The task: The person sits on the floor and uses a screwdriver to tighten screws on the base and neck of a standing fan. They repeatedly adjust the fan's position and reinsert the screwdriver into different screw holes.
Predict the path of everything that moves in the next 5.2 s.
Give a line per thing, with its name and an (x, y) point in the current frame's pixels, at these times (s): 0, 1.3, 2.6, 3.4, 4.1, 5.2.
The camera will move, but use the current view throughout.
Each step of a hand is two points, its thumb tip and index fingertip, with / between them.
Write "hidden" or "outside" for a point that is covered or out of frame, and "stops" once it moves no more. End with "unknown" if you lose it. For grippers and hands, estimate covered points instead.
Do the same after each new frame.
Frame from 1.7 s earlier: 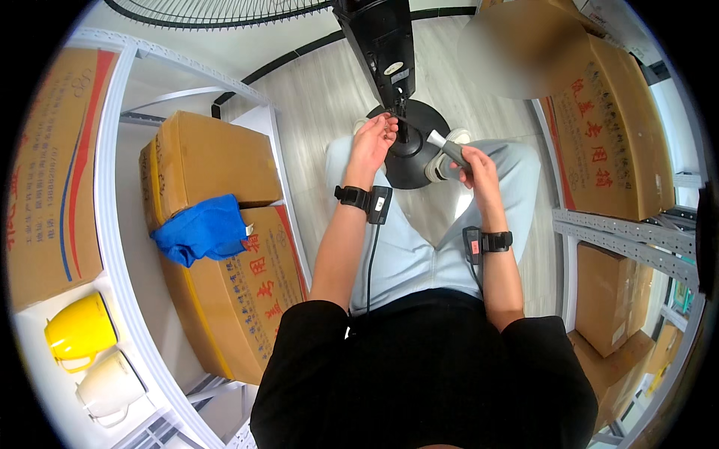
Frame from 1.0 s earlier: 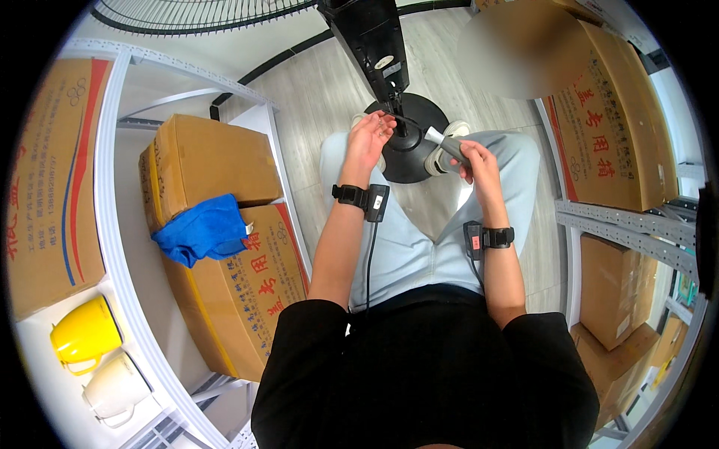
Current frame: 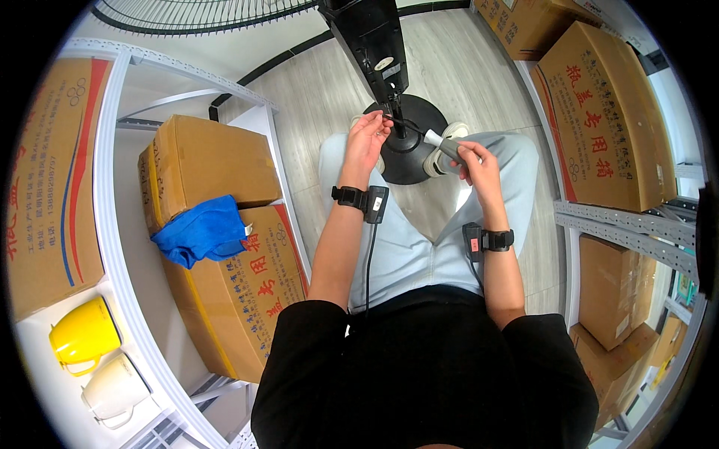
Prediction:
gray and white screwdriver: (443, 144) (438, 141) (422, 137) (420, 126) stops
black standing fan: (374, 49) (374, 49) (382, 51) (386, 47) stops
left hand: (378, 116)/(383, 112) (373, 101)/(378, 101) (378, 91)/(394, 88) (394, 99)/(404, 98) stops
right hand: (461, 148)/(456, 144) (449, 158)/(453, 139) (437, 149)/(433, 143) (423, 143)/(429, 135) (434, 136)/(434, 131) (428, 138)/(432, 134)

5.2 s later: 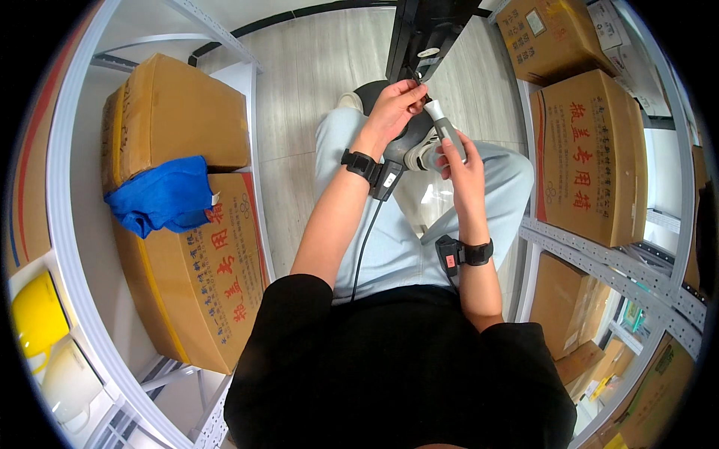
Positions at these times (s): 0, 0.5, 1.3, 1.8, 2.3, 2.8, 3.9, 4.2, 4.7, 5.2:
gray and white screwdriver: (440, 121) (437, 122) (438, 121) (438, 121) (440, 120) (441, 120) (451, 143) stops
left hand: (420, 86)/(428, 87) (418, 86)/(425, 83) (418, 81)/(427, 80) (418, 82)/(428, 80) (419, 82)/(430, 79) (418, 81)/(431, 80) (401, 95)/(407, 92) (403, 92)/(409, 90) (404, 90)/(409, 86) (401, 89)/(406, 84)
right hand: (446, 139)/(446, 134) (442, 141)/(450, 130) (460, 134)/(444, 128) (455, 132)/(446, 125) (460, 132)/(445, 130) (462, 132)/(447, 128) (472, 154)/(459, 152) stops

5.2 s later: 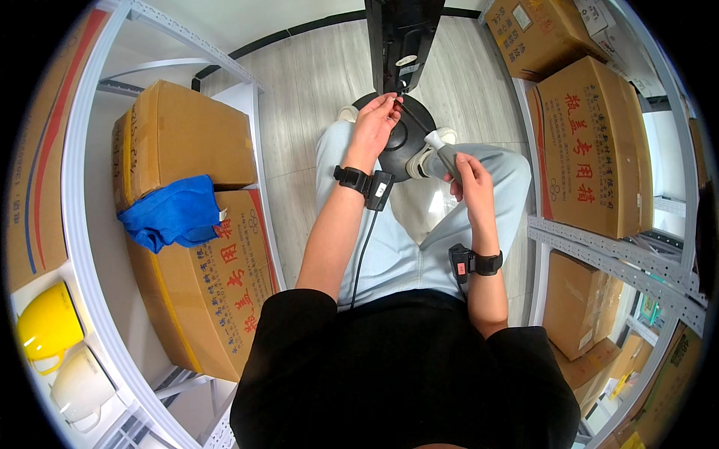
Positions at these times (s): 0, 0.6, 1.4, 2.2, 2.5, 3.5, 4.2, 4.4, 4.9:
gray and white screwdriver: (442, 148) (447, 151) (463, 135) (455, 118) stops
left hand: (389, 100)/(394, 94) (391, 103)/(392, 99) (420, 75)/(427, 75) (434, 89)/(444, 84) (436, 88)/(443, 88) (433, 86)/(441, 85) (433, 86)/(438, 84) (432, 87)/(437, 86) (433, 87)/(440, 81)
right hand: (460, 156)/(450, 156) (462, 160)/(460, 154) (480, 144)/(471, 140) (474, 128)/(461, 128) (465, 136)/(470, 127) (463, 133)/(464, 126) (468, 136)/(465, 129) (462, 137)/(462, 129) (469, 134)/(463, 128)

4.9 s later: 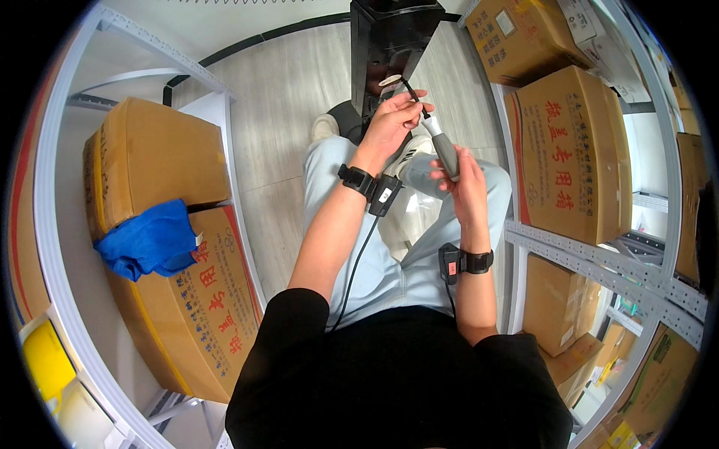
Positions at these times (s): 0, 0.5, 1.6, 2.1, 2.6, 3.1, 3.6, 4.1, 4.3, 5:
gray and white screwdriver: (437, 136) (433, 137) (437, 165) (422, 171) (419, 173) (423, 173) (439, 175) (442, 170) (433, 163) (418, 148)
black standing fan: (388, 58) (387, 57) (386, 58) (383, 58) (383, 58) (383, 58) (383, 58) (383, 58) (383, 58) (372, 60)
left hand: (418, 102)/(425, 95) (416, 100)/(427, 97) (384, 126)/(385, 119) (372, 122)/(375, 118) (369, 117)/(373, 119) (376, 118)/(379, 117) (395, 119)/(398, 120) (400, 116)/(405, 119) (395, 109)/(402, 110) (391, 108)/(399, 107)
right hand: (455, 152)/(447, 144) (454, 151)/(447, 148) (440, 175)/(438, 169) (430, 180)/(424, 172) (428, 183)/(423, 175) (430, 183)/(424, 175) (447, 184)/(442, 178) (453, 173)/(445, 172) (441, 170)/(440, 164) (428, 151)/(420, 153)

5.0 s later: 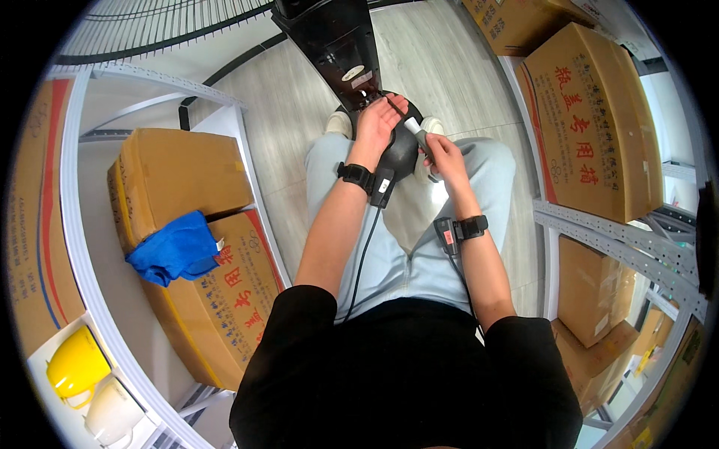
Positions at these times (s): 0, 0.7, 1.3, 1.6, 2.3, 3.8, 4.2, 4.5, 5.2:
left hand: (385, 97)/(394, 95) (396, 105)/(396, 100) (392, 104)/(392, 101) (394, 103)/(393, 99) (391, 102)/(391, 98) (380, 107)/(378, 105) (378, 110)/(379, 107) (391, 109)/(393, 102) (395, 112)/(400, 107)

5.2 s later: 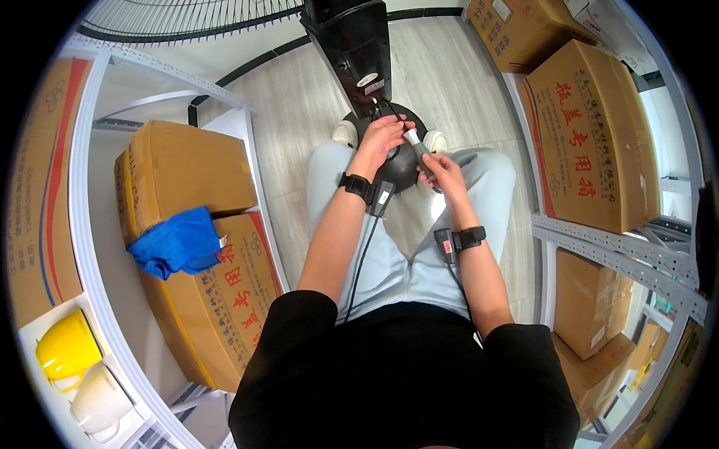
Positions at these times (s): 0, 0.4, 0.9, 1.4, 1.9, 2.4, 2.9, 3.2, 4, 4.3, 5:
gray and white screwdriver: (417, 145) (404, 163) (395, 160) (393, 152) (393, 151) (389, 155) (392, 153) (389, 153) (394, 154) (406, 167) (404, 141)
left hand: (400, 122)/(405, 118) (391, 135)/(394, 137) (380, 132)/(385, 131) (375, 128)/(381, 123) (373, 128)/(382, 122) (373, 129)/(379, 124) (376, 128)/(381, 123) (374, 127)/(378, 122) (380, 128)/(382, 126) (390, 133)/(396, 133) (378, 110)/(390, 102)
right hand: (424, 156)/(424, 158) (409, 180)/(416, 176) (398, 177)/(407, 173) (397, 173)/(406, 163) (394, 176)/(407, 155) (393, 174)/(401, 163) (396, 172)/(404, 160) (396, 172)/(399, 161) (396, 171)/(405, 160) (405, 188)/(411, 170) (407, 169)/(420, 147)

